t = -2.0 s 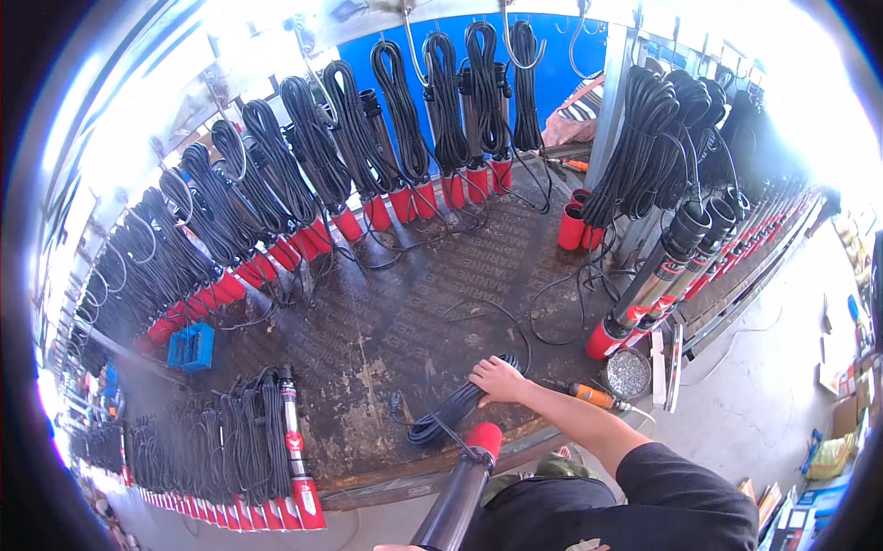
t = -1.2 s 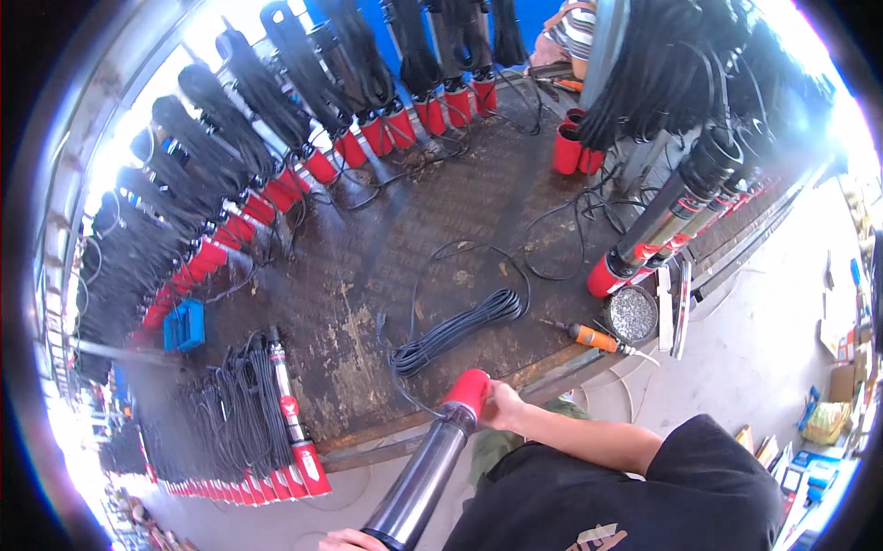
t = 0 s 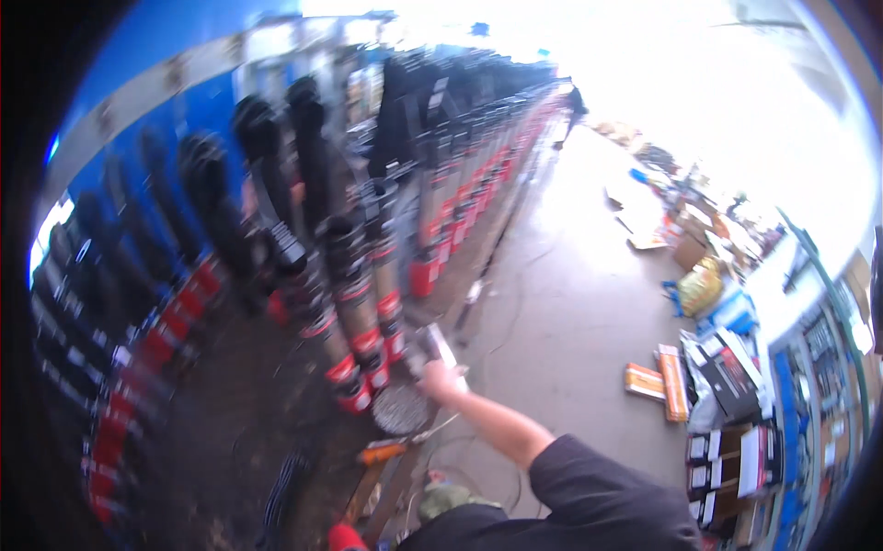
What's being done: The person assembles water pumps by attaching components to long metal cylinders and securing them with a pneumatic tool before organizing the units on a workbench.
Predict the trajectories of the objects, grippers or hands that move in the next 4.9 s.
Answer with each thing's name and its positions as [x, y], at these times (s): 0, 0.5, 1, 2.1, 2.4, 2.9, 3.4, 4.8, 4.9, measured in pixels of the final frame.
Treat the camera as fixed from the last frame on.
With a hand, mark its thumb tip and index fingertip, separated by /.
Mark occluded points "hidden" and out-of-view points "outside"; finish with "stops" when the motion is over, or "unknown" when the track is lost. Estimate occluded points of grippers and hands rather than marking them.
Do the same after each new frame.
steel water pump with red base: [346, 540] hidden hidden outside outside outside [255, 518] [296, 513] [297, 508]
flat metal mesh strip: [418, 362] [429, 359] [381, 453] outside outside hidden hidden [290, 548] [288, 541]
left hand: outside outside [230, 547]/[254, 540] outside outside outside [273, 528]/[285, 529] [329, 525]/[314, 531] [340, 520]/[311, 530]
right hand: [424, 381]/[431, 378] [416, 383]/[429, 379] [332, 476]/[341, 476] [383, 550]/[357, 546] [402, 544]/[366, 547] [379, 534]/outside [287, 530]/[274, 522] [320, 526]/[319, 493] [322, 526]/[318, 496]

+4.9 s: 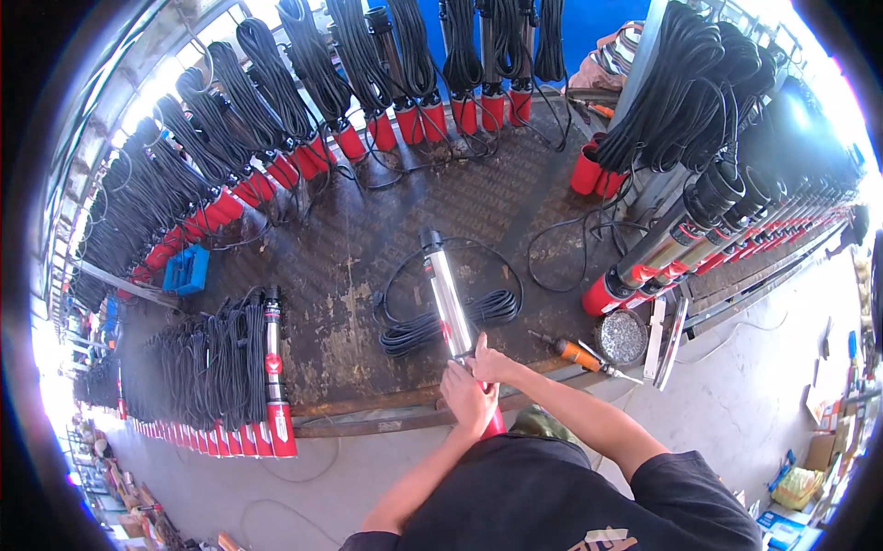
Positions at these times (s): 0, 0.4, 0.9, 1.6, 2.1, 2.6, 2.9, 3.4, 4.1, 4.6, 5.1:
orange pneumatic screwdriver: [579, 355] [579, 355] [579, 355] [579, 355] [579, 355] [579, 355] [581, 356] [539, 337] [538, 353] [537, 343] [535, 343]
left hand: [487, 374]/[455, 361] [493, 376]/[463, 357] [483, 361]/[465, 353] stops
right hand: [461, 364]/[481, 339] [471, 359]/[486, 355] [491, 353]/[497, 344] [611, 347]/[614, 344] [513, 345]/[511, 343] [488, 346]/[489, 347] [568, 336]/[554, 347] [522, 310]/[505, 312] [510, 337]/[515, 325] [516, 336]/[526, 327] [515, 334]/[524, 326]

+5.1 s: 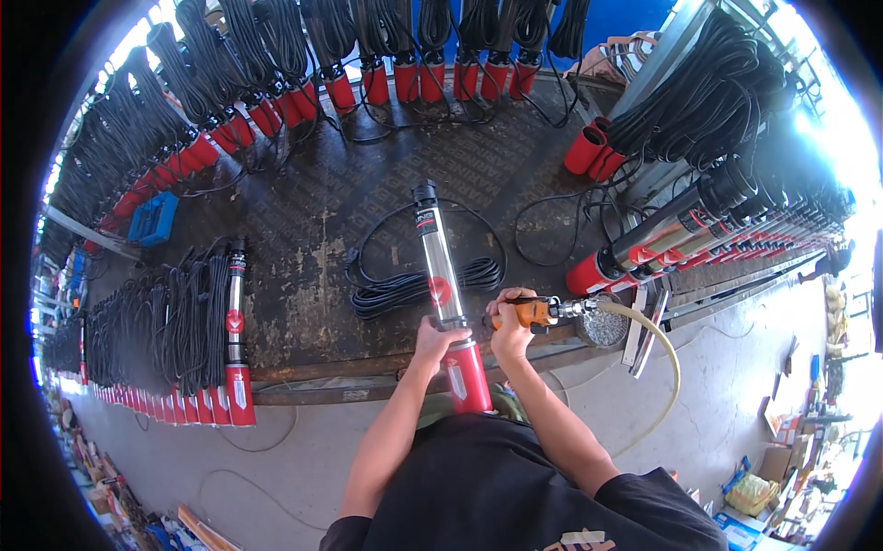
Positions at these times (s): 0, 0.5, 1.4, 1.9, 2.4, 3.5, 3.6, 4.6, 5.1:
steel water pump with red base: [447, 302] [448, 300] [447, 300] [445, 300] [445, 300] [446, 300] [447, 300] [455, 284] [455, 284]
orange pneumatic screwdriver: [528, 313] [518, 315] [536, 309] [535, 309] [534, 309] [517, 320] [514, 322] [615, 374] [623, 415]
left hand: [467, 332]/[446, 317] [468, 332]/[446, 318] [468, 332]/[446, 319] [467, 332]/[447, 318] [467, 333]/[447, 318] [467, 332]/[447, 318] [468, 331]/[447, 318] [511, 318]/[503, 297] [591, 322]/[587, 321]
right hand: [501, 304]/[512, 296] [491, 307]/[503, 299] [509, 301]/[519, 294] [506, 300]/[517, 292] [504, 302]/[515, 294] [494, 311]/[503, 302] [494, 311]/[503, 303] [559, 352]/[565, 345] [583, 386]/[586, 396]

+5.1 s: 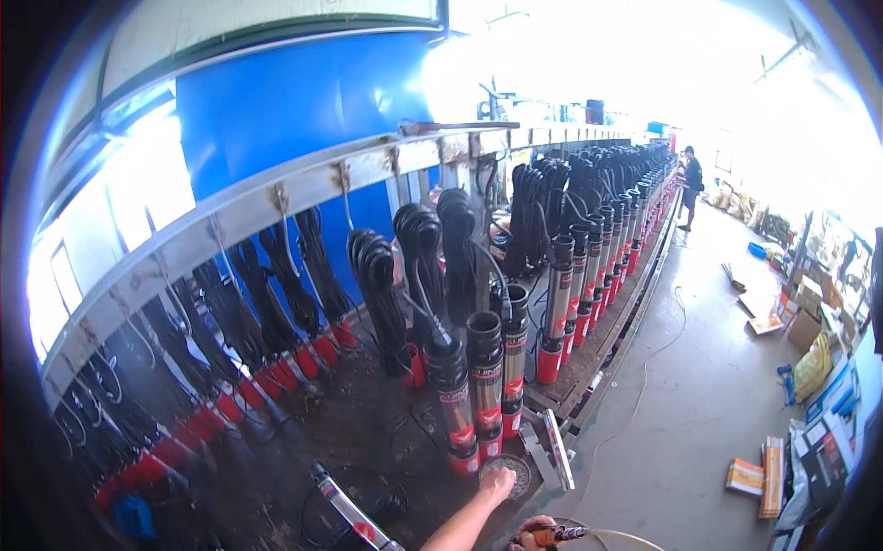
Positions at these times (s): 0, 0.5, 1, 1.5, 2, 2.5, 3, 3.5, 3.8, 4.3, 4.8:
steel water pump with red base: [362, 526] [362, 526] [362, 526] [362, 526] [362, 526] [362, 526] [365, 537] outside outside stops
orange pneumatic screwdriver: [549, 534] [532, 513] [486, 512] [455, 540] [423, 538] [421, 541] [419, 532] [445, 525] [426, 519] [382, 516] [370, 503]
left hand: [507, 480]/[505, 480] [497, 471]/[500, 469] [413, 518]/[419, 520] [397, 549]/[404, 549] outside outside [381, 538]/[390, 543] outside outside [353, 529]/[360, 531] [350, 518]/[357, 524]
right hand: [518, 532]/[527, 536] [498, 514]/[504, 507] [450, 514]/[455, 503] [422, 543]/[426, 533] [403, 543]/[401, 535] [402, 544]/[400, 538] [401, 538]/[398, 530] [425, 522]/[425, 515] [399, 524]/[398, 515] [363, 518]/[360, 506] [355, 507]/[354, 497]

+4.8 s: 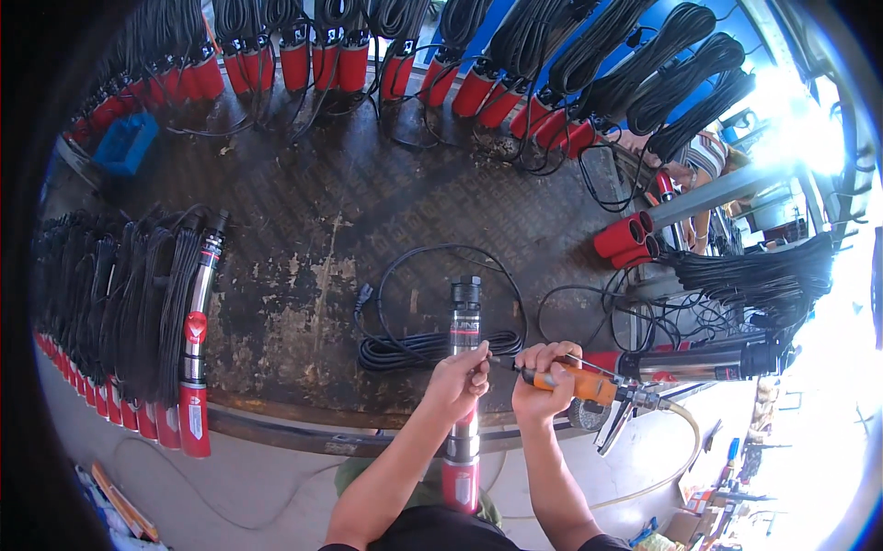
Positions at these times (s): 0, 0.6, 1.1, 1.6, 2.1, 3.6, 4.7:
steel water pump with red base: [465, 406] [465, 406] [465, 406] [465, 406] [465, 406] [480, 392] [397, 381]
orange pneumatic screwdriver: [582, 383] [550, 325] [544, 308] [561, 312] [581, 344] [543, 302] [540, 412]
left hand: [481, 341]/[483, 355] [475, 319]/[483, 317] [433, 331]/[439, 327] [463, 318]/[470, 327] [493, 312]/[494, 323] [498, 432]/[463, 399] [428, 421]/[388, 403]
right hand: [553, 368]/[556, 351] [519, 314]/[524, 300] [512, 298]/[516, 290] [531, 303]/[538, 291] [549, 328]/[554, 313] [511, 293]/[513, 286] [509, 372]/[484, 376]

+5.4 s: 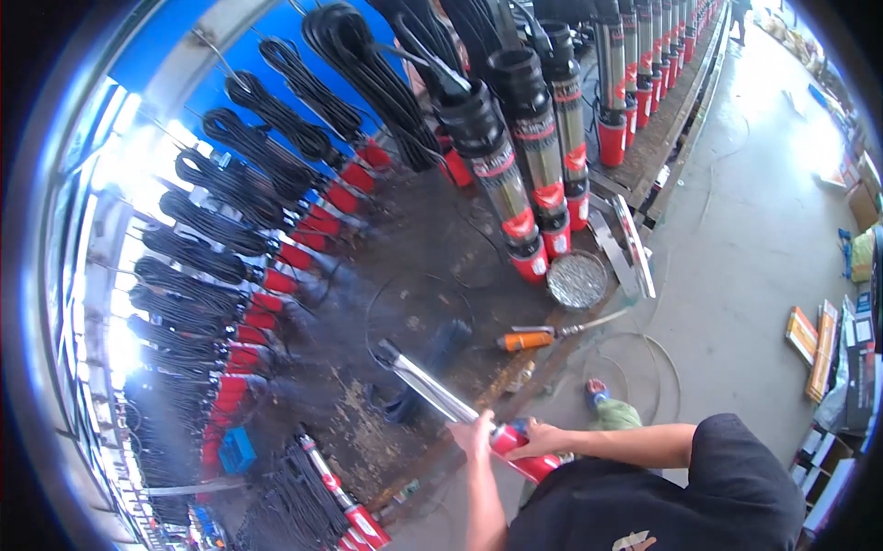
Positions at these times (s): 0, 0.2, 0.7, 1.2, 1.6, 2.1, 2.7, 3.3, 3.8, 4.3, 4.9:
steel water pump with red base: [458, 410] [460, 411] [463, 405] [462, 404] [459, 400] [459, 400] [459, 400] [437, 404] [440, 406] [450, 399] [465, 405]
long steel cable guard: hidden hidden [630, 226] [631, 236] [520, 394] [517, 423] [533, 379] [380, 329] [383, 357] [445, 389] [437, 385]
left hand: [488, 407]/[464, 410] [491, 403]/[467, 409] [476, 410]/[446, 421] [469, 422]/[451, 422] [501, 385]/[498, 376] [490, 390]/[492, 390] [391, 366]/[400, 363] [364, 335]/[371, 333] [361, 339]/[372, 340] [364, 338]/[374, 338] [433, 376]/[419, 388]
right hand: [503, 450]/[517, 413] [523, 466]/[532, 439] [629, 251]/[639, 251] [630, 263]/[641, 260] [538, 409]/[544, 383] [480, 392]/[486, 380] [532, 398]/[534, 394] [380, 349]/[387, 342] [401, 374]/[407, 363] [449, 396]/[444, 377] [447, 401]/[433, 380]

